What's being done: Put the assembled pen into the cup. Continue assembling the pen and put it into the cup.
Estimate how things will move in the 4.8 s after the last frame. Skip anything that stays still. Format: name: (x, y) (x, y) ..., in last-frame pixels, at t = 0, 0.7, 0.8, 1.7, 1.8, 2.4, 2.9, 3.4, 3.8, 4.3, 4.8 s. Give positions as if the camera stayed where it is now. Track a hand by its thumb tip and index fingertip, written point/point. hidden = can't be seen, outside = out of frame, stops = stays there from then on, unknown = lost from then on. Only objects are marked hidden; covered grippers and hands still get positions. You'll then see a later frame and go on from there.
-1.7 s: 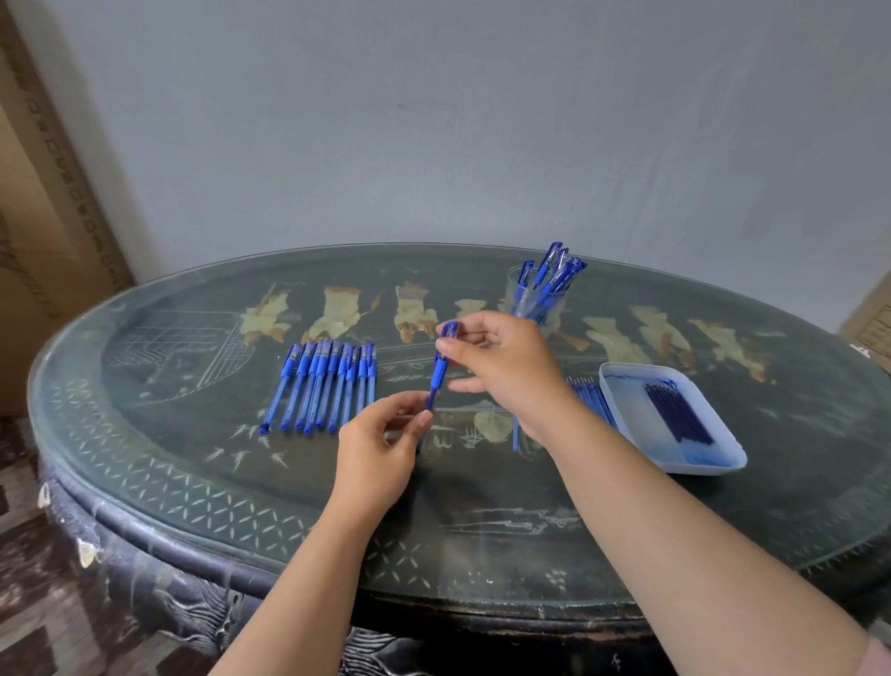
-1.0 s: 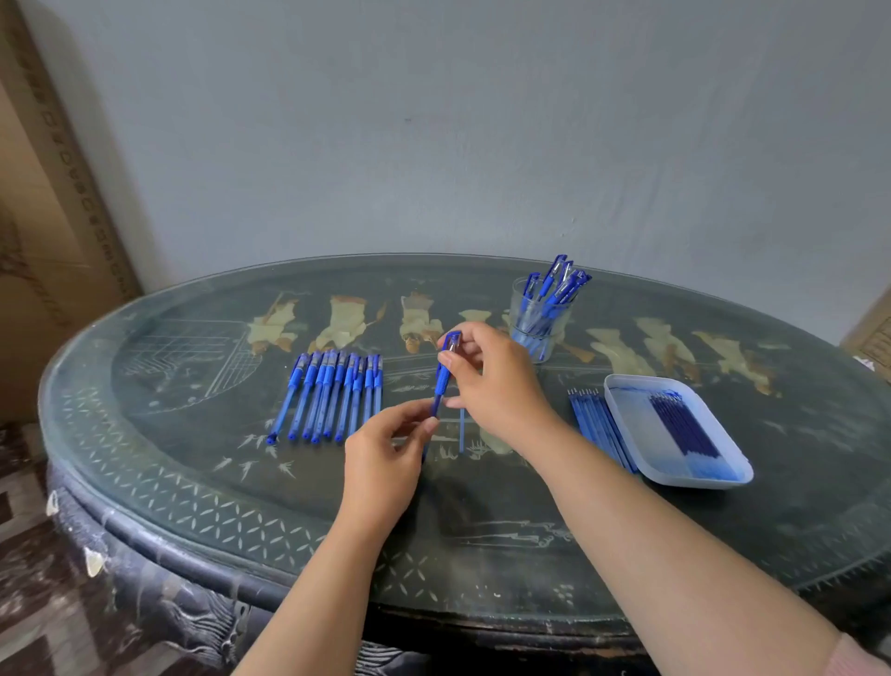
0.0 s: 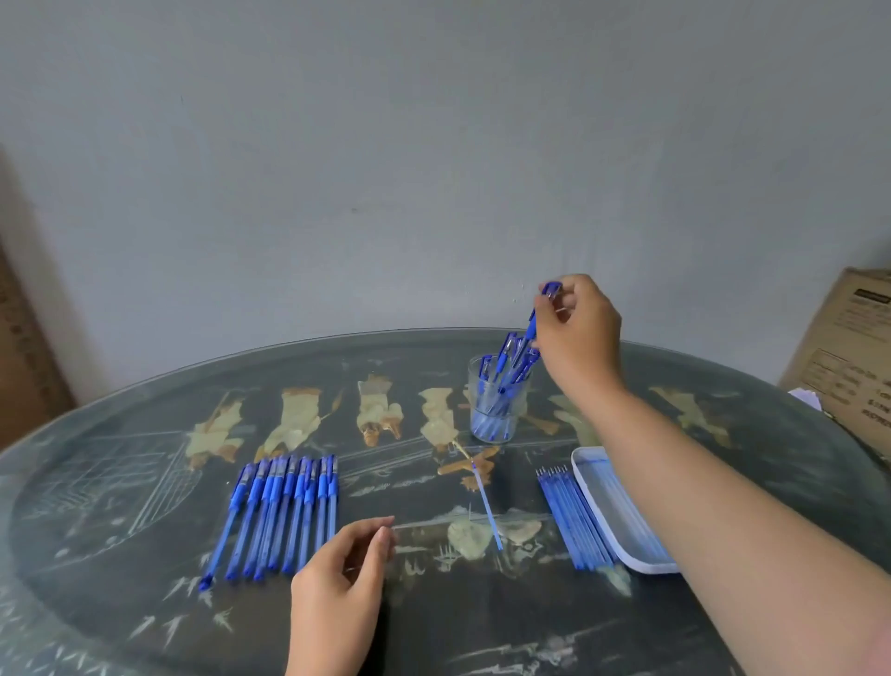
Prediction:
blue capped gel pen: (530, 334) (494, 378) (495, 384) hidden hidden hidden hidden hidden hidden hidden hidden
blue gel pen with clear barrel: (333, 506) (333, 506) (333, 506) (333, 506) (333, 506) (338, 504) (440, 482) (480, 529) (474, 547) (477, 562) (479, 562)
clear pen cap with blue clip: (333, 468) (333, 468) (333, 468) (333, 468) (333, 468) (331, 471) (414, 444) (428, 506) (418, 543) (428, 564) (434, 568)
left hand: (387, 543)/(399, 532) (383, 538)/(396, 525) (381, 538)/(394, 525) (275, 528)/(285, 511) (265, 531)/(272, 514) (267, 533)/(274, 516) (284, 528)/(294, 517) (406, 544)/(408, 495) (419, 555)/(421, 538) (435, 569)/(439, 560) (430, 563)/(434, 565)
right hand: (542, 303)/(540, 300) (499, 340)/(503, 335) (500, 345)/(504, 342) (354, 507)/(357, 513) (334, 510)/(344, 518) (341, 514)/(345, 533) (451, 501)/(445, 507) (510, 551)/(507, 552) (500, 553)/(499, 556) (482, 560)/(469, 558) (491, 559)/(476, 559)

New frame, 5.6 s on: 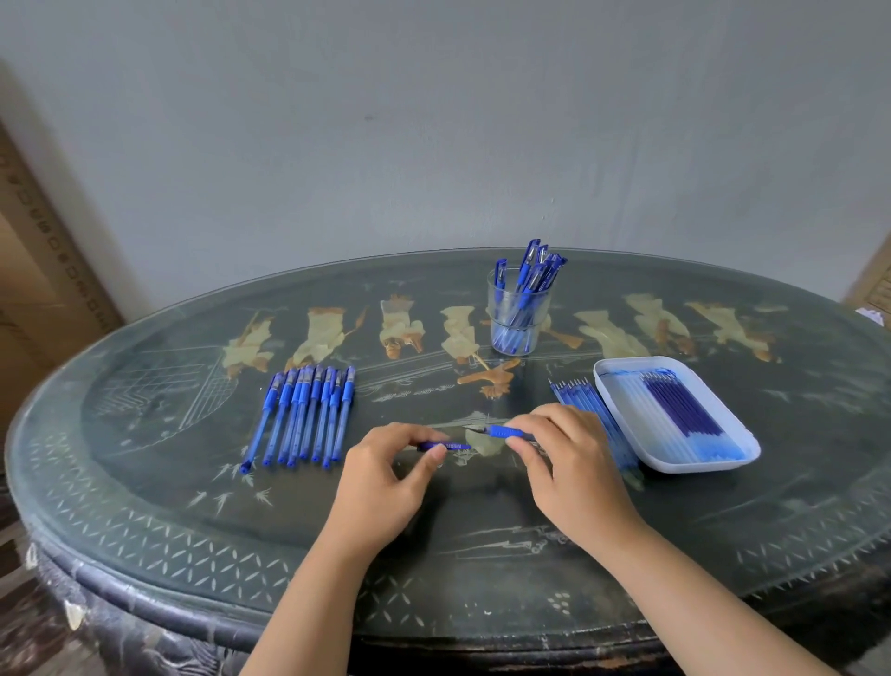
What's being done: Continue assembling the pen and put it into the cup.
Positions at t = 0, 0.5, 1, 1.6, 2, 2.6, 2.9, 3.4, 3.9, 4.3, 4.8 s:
blue gel pen with clear barrel: (518, 435) (517, 438) (495, 451) (495, 451) (495, 452) (495, 451) (495, 451) (502, 440) (503, 442) (502, 442) (505, 406)
clear pen cap with blue clip: (444, 446) (444, 462) (446, 469) stops
small silver pen tip cone: (477, 431) (479, 436) (460, 450) (458, 447) (456, 447) (456, 446) (450, 446) (424, 449) (430, 473) (429, 475) hidden
left hand: (436, 453)/(444, 446) (445, 469)/(449, 458) (467, 466)/(461, 447) (469, 452)/(458, 442) (462, 456)/(460, 428) (462, 458)/(457, 437) (451, 445)/(449, 449) (420, 461)/(429, 453) (430, 485)/(439, 464) (429, 488)/(437, 458) (449, 455)/(437, 434)
right hand: (519, 438)/(513, 430) (518, 442)/(510, 436) (499, 453)/(491, 449) (495, 456)/(490, 447) (495, 456)/(490, 446) (497, 456)/(490, 446) (496, 455)/(491, 445) (508, 445)/(500, 438) (507, 445)/(501, 440) (507, 444)/(501, 438) (500, 408)/(498, 404)

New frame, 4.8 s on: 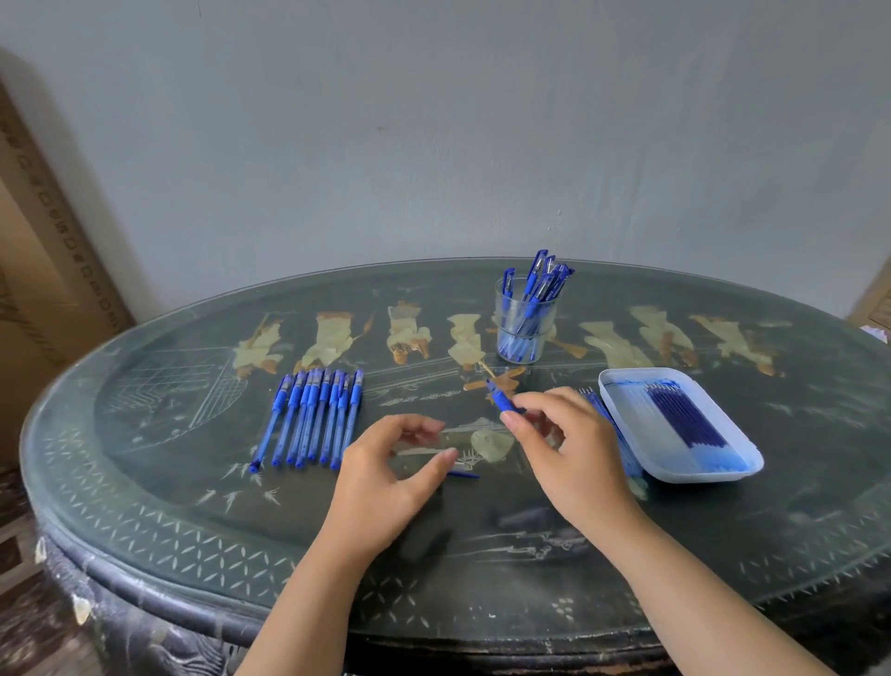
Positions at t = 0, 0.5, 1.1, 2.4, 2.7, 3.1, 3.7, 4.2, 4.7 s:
blue gel pen with clear barrel: (512, 411) (485, 438) (446, 422) (414, 419) stops
pale blue empty refill: (490, 383) (508, 371) (583, 317) (529, 444) (539, 441) (569, 428) (580, 430) stops
left hand: (456, 458)/(444, 438) (495, 476)/(480, 461) (454, 453)/(444, 441) (421, 442)/(413, 434) stops
right hand: (507, 413)/(505, 409) (502, 377)/(493, 372) (594, 278)/(585, 251) (516, 429)/(542, 438) (543, 431)/(550, 431) (564, 417)/(572, 416) (584, 419)/(579, 421) (577, 416)/(576, 419) (574, 414)/(575, 417)

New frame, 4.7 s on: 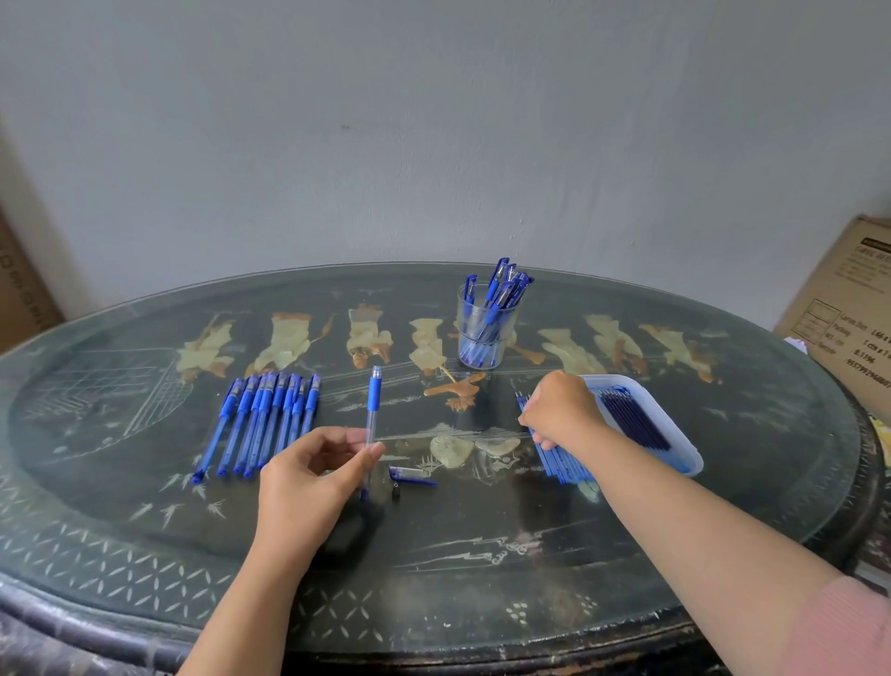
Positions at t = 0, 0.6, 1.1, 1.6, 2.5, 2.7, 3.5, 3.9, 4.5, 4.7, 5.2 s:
small silver pen tip cone: (395, 492) (395, 492) (395, 492) (395, 492) (395, 492) (395, 492) (395, 492) (395, 492) (399, 395) (401, 358) (390, 381)
dark blue ink refill: hidden hidden (612, 410) (603, 402) (439, 306) (432, 312) (435, 319) (384, 367) (374, 415) (379, 418) hidden
right hand: (532, 419)/(532, 422) (632, 427)/(616, 423) (626, 431)/(619, 420) (625, 421)/(613, 419) (433, 321)/(438, 301) (427, 323)/(432, 304) (435, 326)/(436, 307) (382, 387)/(383, 380) (397, 450)/(396, 453) (411, 359)/(406, 353) (390, 378)/(382, 382)

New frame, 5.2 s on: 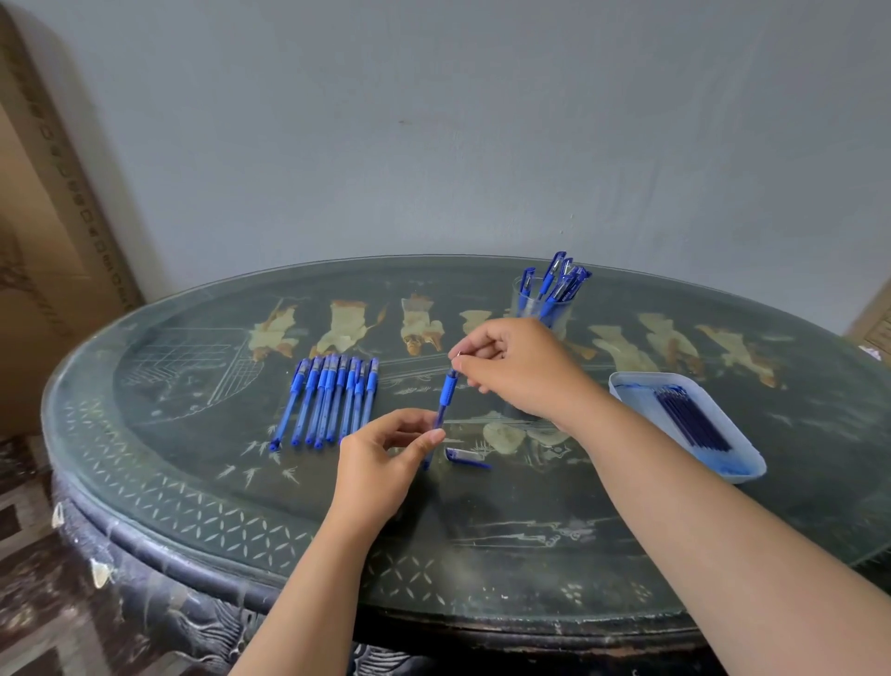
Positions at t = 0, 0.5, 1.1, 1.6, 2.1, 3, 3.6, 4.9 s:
clear pen cap with blue clip: (468, 459) (468, 459) (468, 459) (468, 459) (468, 459) (493, 336) (454, 356) (443, 359)
right hand: (455, 362)/(449, 365) (442, 360)/(452, 365) (441, 360)/(453, 366) (437, 360)/(455, 356) (444, 361)/(447, 374) (486, 343)/(488, 339) (442, 370)/(447, 361) (432, 391)/(437, 373)

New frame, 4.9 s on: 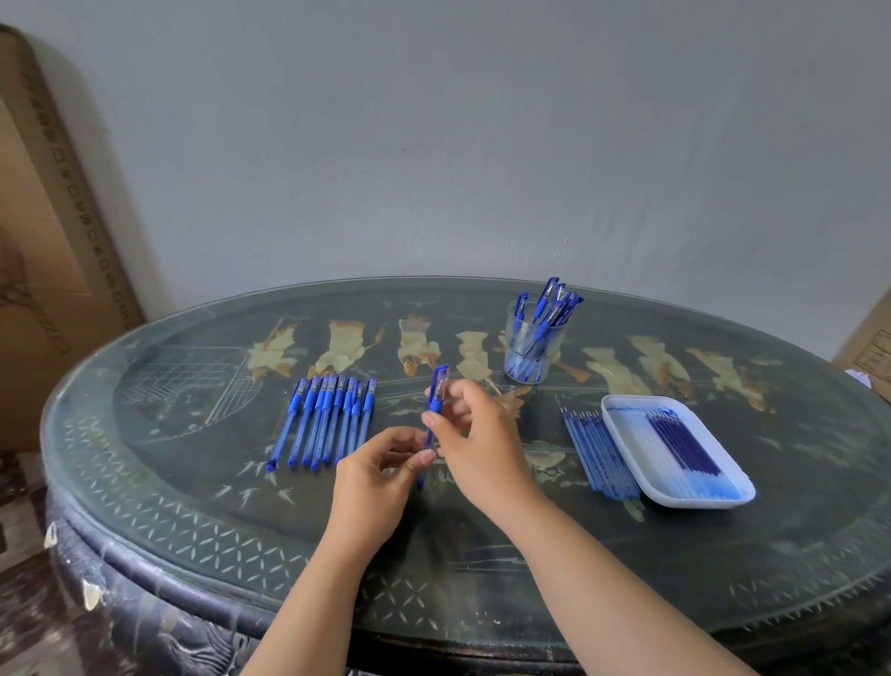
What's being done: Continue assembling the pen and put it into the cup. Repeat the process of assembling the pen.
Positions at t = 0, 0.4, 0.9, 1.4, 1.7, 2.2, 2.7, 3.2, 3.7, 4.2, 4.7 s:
blue gel pen with clear barrel: (432, 425) (510, 356) (560, 277) (533, 325) (533, 326) hidden hidden hidden hidden hidden hidden
blue capped gel pen: (365, 421) (365, 421) (365, 421) (365, 421) (365, 421) (365, 421) (363, 414) (412, 402) (513, 466) (506, 472) (502, 472)
clear pen cap with blue clip: (439, 382) (541, 311) (585, 237) (543, 291) (542, 294) hidden hidden hidden hidden hidden hidden
left hand: (430, 460)/(431, 445) (414, 436)/(414, 416) (339, 408)/(335, 392) (334, 403)/(335, 391) (335, 402)/(336, 391) (326, 406)/(325, 392) (315, 408)/(317, 395) (330, 409)/(333, 392) (449, 467)/(459, 458) (466, 473)/(474, 468) (463, 464)/(467, 480)
right hand: (427, 413)/(432, 395) (516, 343)/(537, 295) (576, 256)/(590, 223) (535, 295)/(542, 292) (537, 297)/(543, 290) (391, 404)/(387, 413) (370, 413)/(380, 422) (422, 413)/(420, 420) (515, 469)/(512, 462) (505, 466)/(489, 468) (504, 467)/(493, 466)

